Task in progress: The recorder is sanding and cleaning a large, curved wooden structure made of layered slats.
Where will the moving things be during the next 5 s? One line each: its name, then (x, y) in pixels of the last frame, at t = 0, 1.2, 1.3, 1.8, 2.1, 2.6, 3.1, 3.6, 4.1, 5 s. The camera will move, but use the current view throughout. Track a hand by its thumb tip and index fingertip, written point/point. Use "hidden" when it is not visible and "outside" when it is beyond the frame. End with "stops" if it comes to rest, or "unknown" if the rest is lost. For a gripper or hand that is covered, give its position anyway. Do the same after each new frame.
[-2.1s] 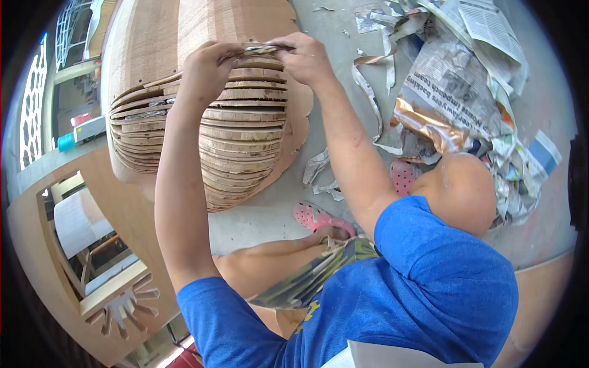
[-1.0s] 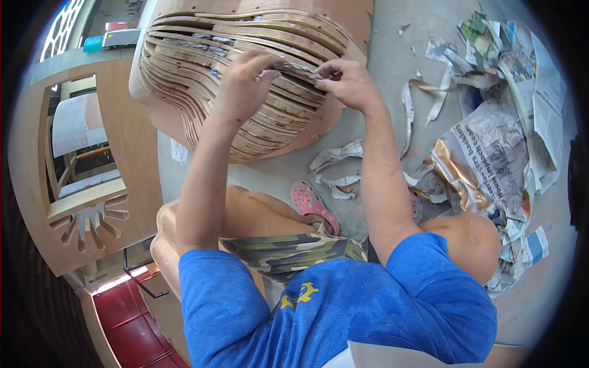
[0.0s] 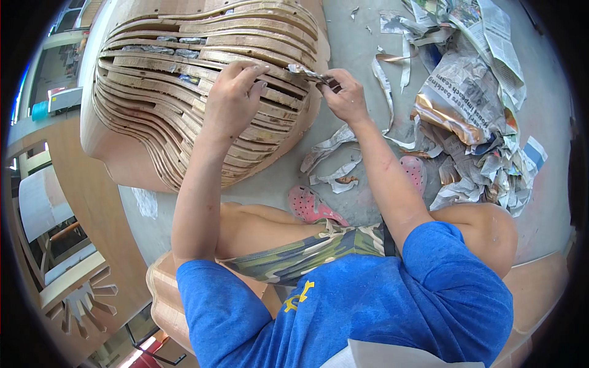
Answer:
short twisted newspaper wad: (313, 76) (301, 67) (302, 66) (280, 59) (281, 63) (264, 56) (235, 52) (245, 47) (241, 45) (261, 57)
left hand: (262, 82)/(269, 66) (279, 77)/(286, 70) (278, 74)/(284, 69) (245, 58)/(248, 57) (241, 59)/(245, 56) (230, 56)/(228, 53) (222, 62)/(223, 55) (233, 52)/(231, 48) (236, 54)/(228, 54) (237, 54)/(233, 38)
right hand: (324, 85)/(326, 77) (308, 84)/(303, 75) (308, 83)/(305, 77) (295, 77)/(288, 71) (296, 75)/(297, 78) (286, 72)/(290, 75) (251, 60)/(252, 56) (249, 52)/(246, 51) (251, 51)/(257, 45) (276, 70)/(272, 64)

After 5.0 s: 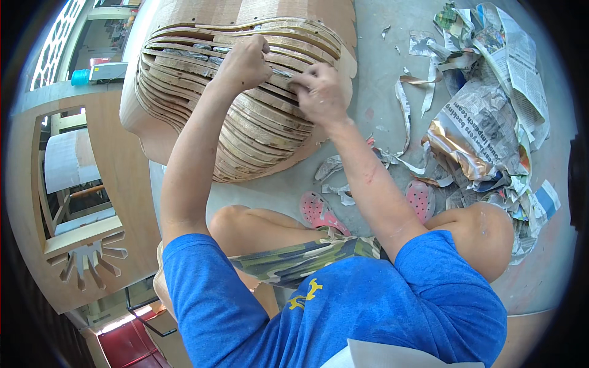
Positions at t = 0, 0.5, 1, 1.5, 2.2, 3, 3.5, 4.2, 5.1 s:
left hand: (264, 66)/(262, 51) (262, 62)/(252, 49) (256, 62)/(247, 51) (246, 62)/(238, 51) (256, 72)/(253, 63) (269, 84)/(254, 64) (270, 90)/(253, 64) (279, 95)/(259, 68) (277, 95)/(253, 65)
right hand: (297, 84)/(294, 78) (301, 80)/(292, 76) (304, 85)/(305, 85) (299, 93)/(295, 91) (311, 85)/(314, 83) (306, 96)/(318, 73) (294, 94)/(299, 80) stops

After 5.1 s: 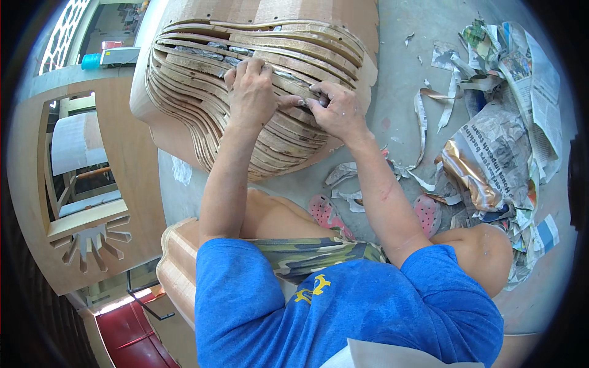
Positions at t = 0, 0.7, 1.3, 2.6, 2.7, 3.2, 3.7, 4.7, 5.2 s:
flat metal scraper: (445, 55) (445, 55) (440, 51) (279, 51) (279, 51) (263, 60) (289, 50) (306, 45) (275, 59)
right hand: (311, 101)/(316, 91) (314, 90)/(307, 75) (428, 55)/(455, 51) (284, 52)/(291, 42) (284, 53)/(290, 43) (278, 60)/(281, 54) (288, 59)/(293, 50) (298, 54)/(300, 46) (284, 62)/(282, 55)

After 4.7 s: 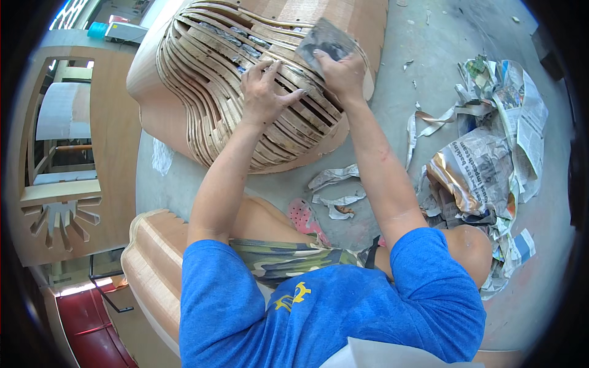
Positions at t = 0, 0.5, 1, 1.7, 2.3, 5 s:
flat metal scraper: (326, 45) (296, 50) (404, 67) (417, 108) (423, 103) hidden
long crumpled newspaper strip: (335, 175) (335, 175) (335, 175) (362, 183) (291, 114) hidden
left hand: (298, 93)/(279, 64) (300, 94)/(279, 62) (332, 115)/(320, 71) (343, 184)/(342, 174) (284, 112)/(289, 112) (306, 179)/(304, 146)
right hand: (313, 54)/(316, 48) (299, 58)/(298, 51) (410, 66)/(411, 63) (426, 106)/(417, 108) (322, 112)/(312, 76) (367, 84)/(363, 76)

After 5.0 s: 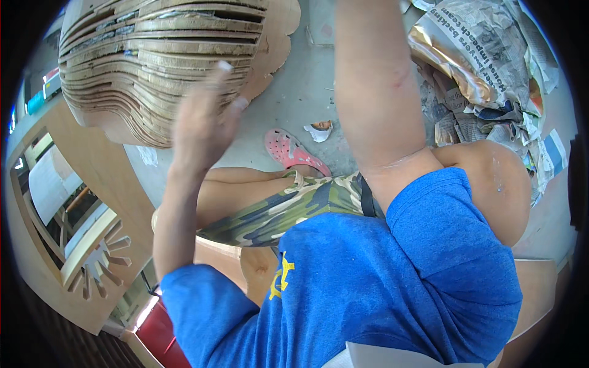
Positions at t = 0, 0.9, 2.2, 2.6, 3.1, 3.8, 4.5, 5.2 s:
long crumpled newspaper strip: hidden hidden outside (97, 49) (102, 154) (141, 193) (159, 128) (149, 180)
left hand: (244, 119)/(224, 83) (142, 103)/(101, 106) (226, 118)/(219, 95) (218, 163)/(211, 145) (233, 93)/(214, 105) (223, 94)/(219, 101) (167, 163)/(167, 167) (160, 196)/(170, 169)

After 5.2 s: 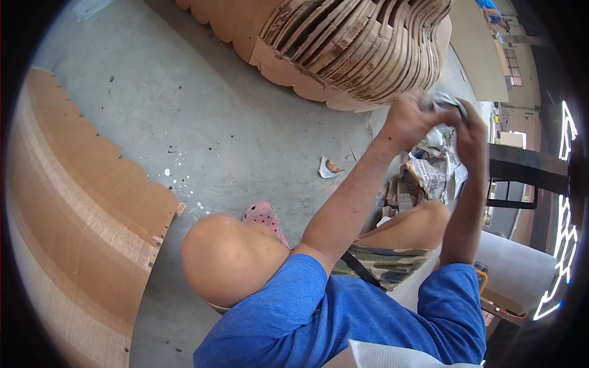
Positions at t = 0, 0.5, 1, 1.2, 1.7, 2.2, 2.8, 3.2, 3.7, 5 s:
long crumpled newspaper strip: (445, 103) (370, 67) (488, 95) (485, 108) (434, 118) (438, 107) (426, 85) (439, 101) (429, 97) (429, 105)
left hand: (450, 122)/(433, 114) (379, 59)/(365, 45) (507, 69)/(497, 79) (511, 82)/(503, 97) (441, 121)/(428, 108) (437, 107)/(431, 110) (434, 71)/(422, 72) (462, 72)/(454, 78) (447, 59)/(446, 69) (456, 71)/(450, 84)
right hand: (446, 115)/(443, 101) (367, 97)/(363, 87) (492, 107)/(473, 95) (490, 116)/(475, 105) (431, 125)/(438, 117) (445, 114)/(448, 113) (425, 100)/(435, 85) (440, 104)/(430, 101) (431, 103)/(426, 105) (420, 107)/(419, 102)

